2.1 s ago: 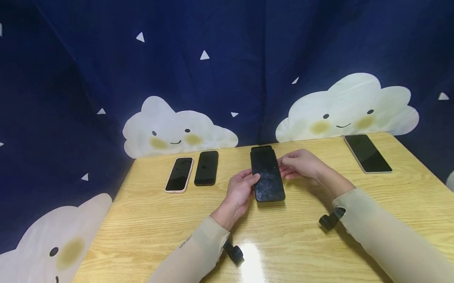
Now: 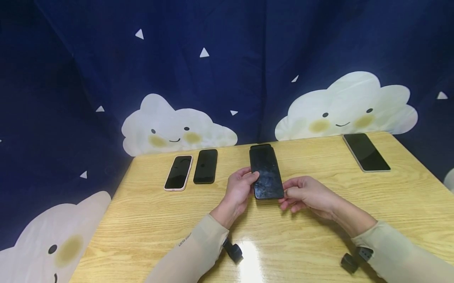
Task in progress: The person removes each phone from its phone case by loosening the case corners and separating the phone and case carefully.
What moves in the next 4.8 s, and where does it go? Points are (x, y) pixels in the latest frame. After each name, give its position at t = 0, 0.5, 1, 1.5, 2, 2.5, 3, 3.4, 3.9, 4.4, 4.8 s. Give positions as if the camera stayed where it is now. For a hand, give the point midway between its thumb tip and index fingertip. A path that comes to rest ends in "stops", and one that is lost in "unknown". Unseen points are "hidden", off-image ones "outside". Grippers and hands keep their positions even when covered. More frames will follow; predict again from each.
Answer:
right hand: (285, 193) (285, 194) (284, 194) (281, 195) (282, 194) (285, 188) (285, 174) (283, 168) (280, 168) stops

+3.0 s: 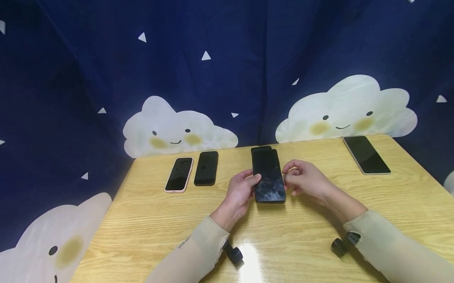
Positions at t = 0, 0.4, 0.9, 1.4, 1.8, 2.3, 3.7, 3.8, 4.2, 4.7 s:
large black smartphone: (269, 175) (270, 176) (267, 175) (266, 175) (266, 172) (267, 171) (285, 162) (289, 160) (306, 155) (324, 154)
black phone case: hidden hidden hidden hidden hidden (268, 198) (264, 174) stops
right hand: (285, 176) (283, 170) (281, 170) (279, 172) (278, 172) (279, 171) (296, 161) (300, 158) (317, 152) (334, 151)

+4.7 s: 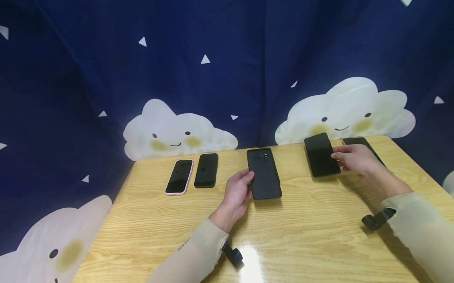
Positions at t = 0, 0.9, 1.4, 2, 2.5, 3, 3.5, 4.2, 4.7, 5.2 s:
large black smartphone: (322, 155) (335, 155) (335, 157) (336, 157) (341, 156) stops
black phone case: (264, 174) (264, 175) (264, 175) (264, 175) (263, 174) (259, 172) (248, 166) (242, 167) stops
left hand: (255, 170) (255, 171) (255, 171) (255, 171) (254, 171) (250, 168) (239, 162) (234, 162) stops
right hand: (333, 152) (348, 153) (351, 155) (354, 155) (354, 153) (342, 149) (329, 157) (319, 168) (311, 176) (306, 183)

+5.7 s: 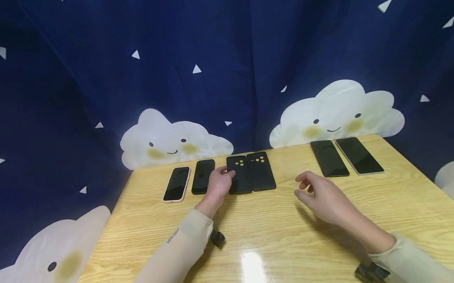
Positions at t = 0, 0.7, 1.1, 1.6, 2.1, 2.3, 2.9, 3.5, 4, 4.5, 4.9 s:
smaller black smartphone with dark case: (202, 175) (202, 175) (202, 175) (206, 168) (207, 169) (207, 170) (206, 174) (214, 170) (231, 172) (247, 175) (258, 179)
left hand: (232, 168) (229, 166) (221, 165) (208, 172) (208, 172) (208, 171) (202, 168) (210, 164) (227, 166) (242, 170) (253, 174)
right hand: (297, 186) (296, 187) (293, 188) (291, 189) (289, 190) (289, 190) (288, 189) (287, 186) (283, 178) (279, 172) (278, 167)

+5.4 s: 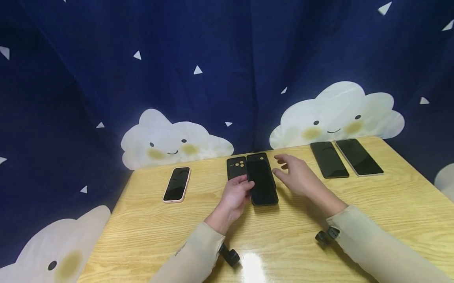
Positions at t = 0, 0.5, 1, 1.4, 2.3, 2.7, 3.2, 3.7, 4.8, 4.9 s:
right hand: (276, 162) (271, 161) stops

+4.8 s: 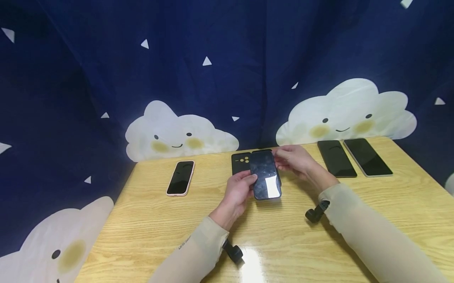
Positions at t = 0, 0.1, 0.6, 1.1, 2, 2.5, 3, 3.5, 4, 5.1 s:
right hand: (275, 154) (276, 155) (279, 171) (283, 187) (282, 192) (281, 192) (281, 192) (281, 187) (279, 178) (280, 172)

